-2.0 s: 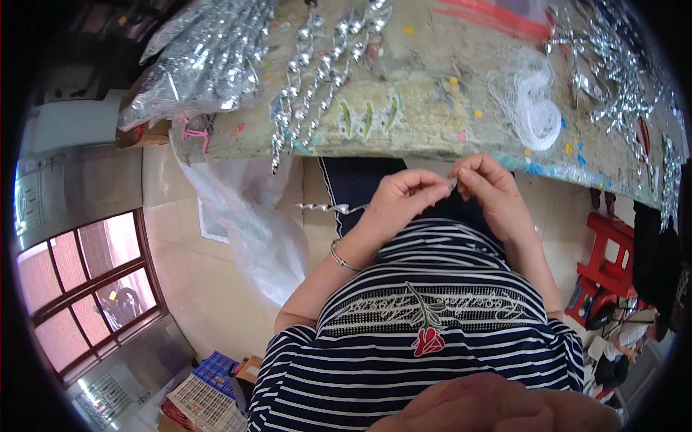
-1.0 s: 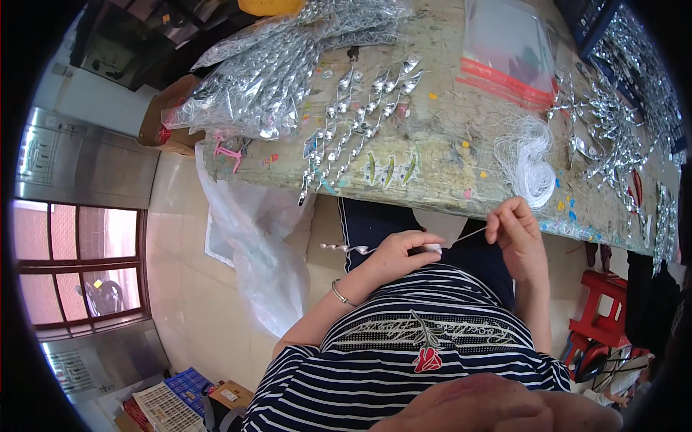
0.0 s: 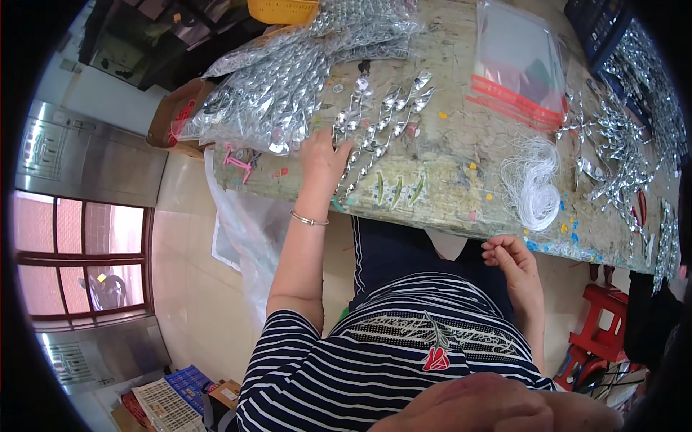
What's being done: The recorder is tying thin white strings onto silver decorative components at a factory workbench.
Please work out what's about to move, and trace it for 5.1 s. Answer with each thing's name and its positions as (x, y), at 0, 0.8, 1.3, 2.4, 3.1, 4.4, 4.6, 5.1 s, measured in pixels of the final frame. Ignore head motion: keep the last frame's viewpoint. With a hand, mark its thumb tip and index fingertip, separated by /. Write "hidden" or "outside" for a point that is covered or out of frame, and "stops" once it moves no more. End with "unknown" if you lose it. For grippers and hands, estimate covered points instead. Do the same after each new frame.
silver spiral ornament with string: (338, 132) (350, 114) (380, 114) hidden hidden hidden hidden hidden
bunch of silver spiral ornaments: (371, 132) (371, 132) (387, 118) (353, 133) stops
thin white string: hidden hidden hidden hidden (445, 50) (433, 220) (447, 247) (481, 246)
left hand: (346, 141)/(333, 138) (359, 123)/(344, 126) (383, 141)/(358, 118) (347, 206)/(328, 184) (370, 202)/(361, 182) (414, 241)/(404, 210) (440, 259)/(445, 238) (437, 257)/(443, 253)
right hand: (498, 249)/(492, 241) (484, 246)/(479, 238) (472, 252)/(468, 243) (476, 172)/(474, 166) (445, 54)/(447, 48) (436, 217)/(438, 221) (453, 245)/(455, 247) (520, 245)/(518, 247)

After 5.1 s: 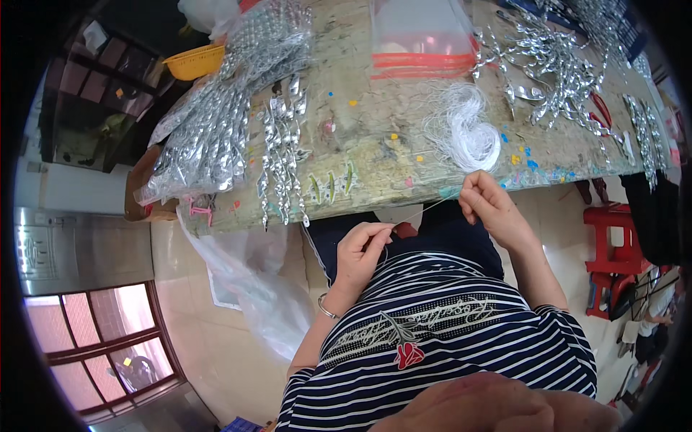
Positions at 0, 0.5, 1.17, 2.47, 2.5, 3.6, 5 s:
thin white string: (424, 208) (419, 226) (408, 230) (421, 246) (422, 244) (394, 202) (391, 207)
silver spiral ornament: (508, 95) (508, 95) (510, 98) (355, 262) (358, 264) (381, 211) (371, 213)
left hand: (386, 234)/(391, 228) (414, 235)/(415, 231) (401, 234)/(404, 230) (423, 254)/(421, 223) (422, 256)/(422, 228) (386, 219)/(386, 195) (375, 223)/(374, 204)
right hand: (462, 192)/(463, 196) (429, 231)/(421, 214) (511, 115)/(519, 107) (430, 252)/(429, 248) (429, 251)/(429, 247) (405, 214)/(393, 196) (415, 214)/(412, 217)

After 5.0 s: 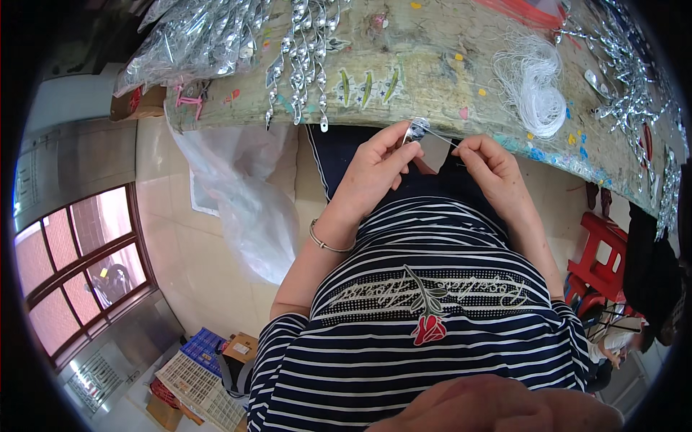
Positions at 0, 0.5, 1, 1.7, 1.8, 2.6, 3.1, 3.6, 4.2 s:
thin white string: (437, 135) (440, 139) (439, 141) (435, 142) (434, 142) (425, 153) (431, 159) (434, 150) (434, 148)
silver spiral ornament: (412, 135) (409, 131) (407, 130) (407, 134) (407, 134) (422, 150) (418, 146) stops
left hand: (414, 148)/(414, 125) (410, 146)/(410, 124) (406, 137)/(413, 136) (409, 138)/(415, 145) (410, 140)/(415, 145) (423, 158)/(427, 160) (421, 155)/(424, 155) (419, 165)/(425, 149) (421, 167)/(420, 136)
right hand: (463, 153)/(457, 154) (466, 157)/(461, 158) (469, 160)/(463, 163) (461, 170)/(456, 171) (461, 170)/(456, 171) (443, 167)/(435, 153) (451, 170)/(450, 168) (450, 163)/(448, 162) (449, 159)/(450, 163)

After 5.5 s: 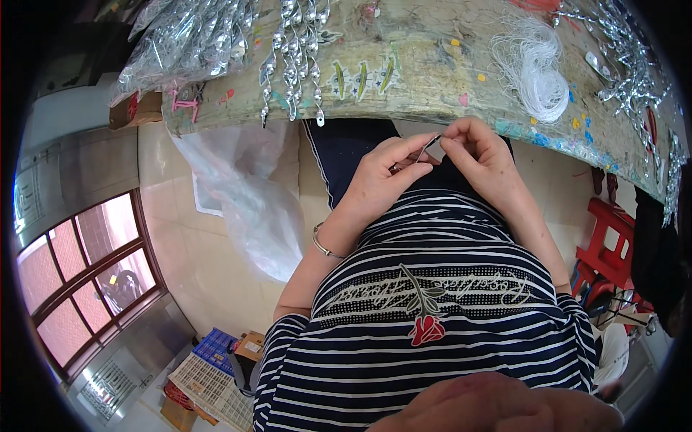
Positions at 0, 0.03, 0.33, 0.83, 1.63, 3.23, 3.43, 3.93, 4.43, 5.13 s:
thin white string: (429, 145) (429, 144) (433, 148) (437, 152) (424, 166) (456, 148) (450, 160) (444, 157) (444, 161) (442, 163)
silver spiral ornament: (404, 164) (404, 164) (402, 169) (396, 171) (319, 200) (348, 190) stops
left hand: (428, 172)/(433, 136) (428, 172)/(433, 137) (429, 176)/(436, 142) (425, 171)/(436, 147) (401, 164)/(405, 160) (436, 165)/(440, 164) (433, 163)/(439, 161) (434, 166)/(439, 163) (434, 168)/(439, 167) (436, 173)/(439, 172)
right hand: (445, 146)/(445, 143) (446, 144)/(446, 141) (446, 140)/(445, 136) (446, 135)/(442, 137) (454, 169)/(453, 164) (486, 120)/(477, 123) (479, 125)/(468, 129) (455, 145)/(450, 144) (454, 151)/(448, 146) (453, 154)/(448, 147)

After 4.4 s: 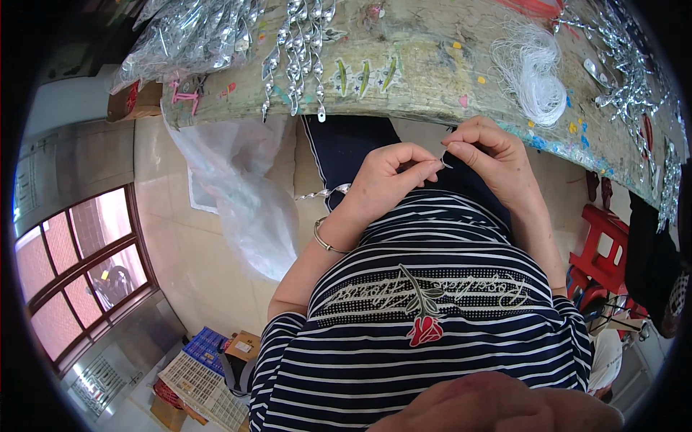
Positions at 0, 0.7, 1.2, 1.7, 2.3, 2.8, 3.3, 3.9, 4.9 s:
right hand: (454, 151)/(448, 145) (453, 154)/(448, 147) (451, 155)/(449, 152) (448, 159)/(443, 152) (449, 164)/(445, 155) (448, 165)/(444, 158) (459, 145)/(457, 147) (465, 141)/(452, 141) (483, 139)/(475, 145)

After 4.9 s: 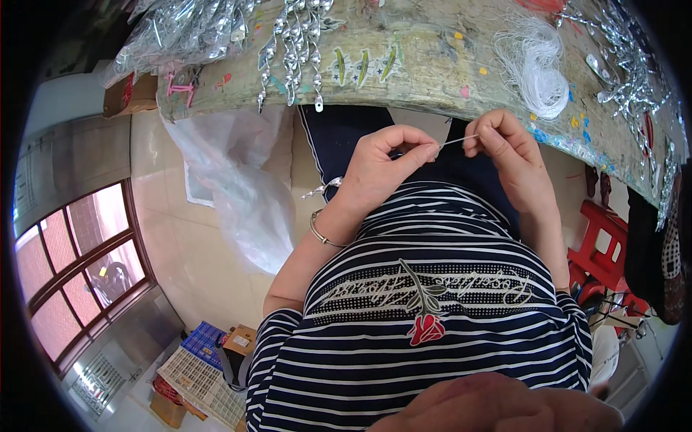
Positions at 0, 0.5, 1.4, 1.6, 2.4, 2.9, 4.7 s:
thin white string: (452, 141) (438, 140) (439, 142) (438, 142) (431, 138) (433, 141) (435, 144)
right hand: (485, 130)/(477, 136) (450, 148)/(448, 144) (444, 136)/(441, 136) (443, 133)/(438, 132) (445, 145)/(443, 137) (443, 143)/(446, 139) (440, 139)/(439, 139)

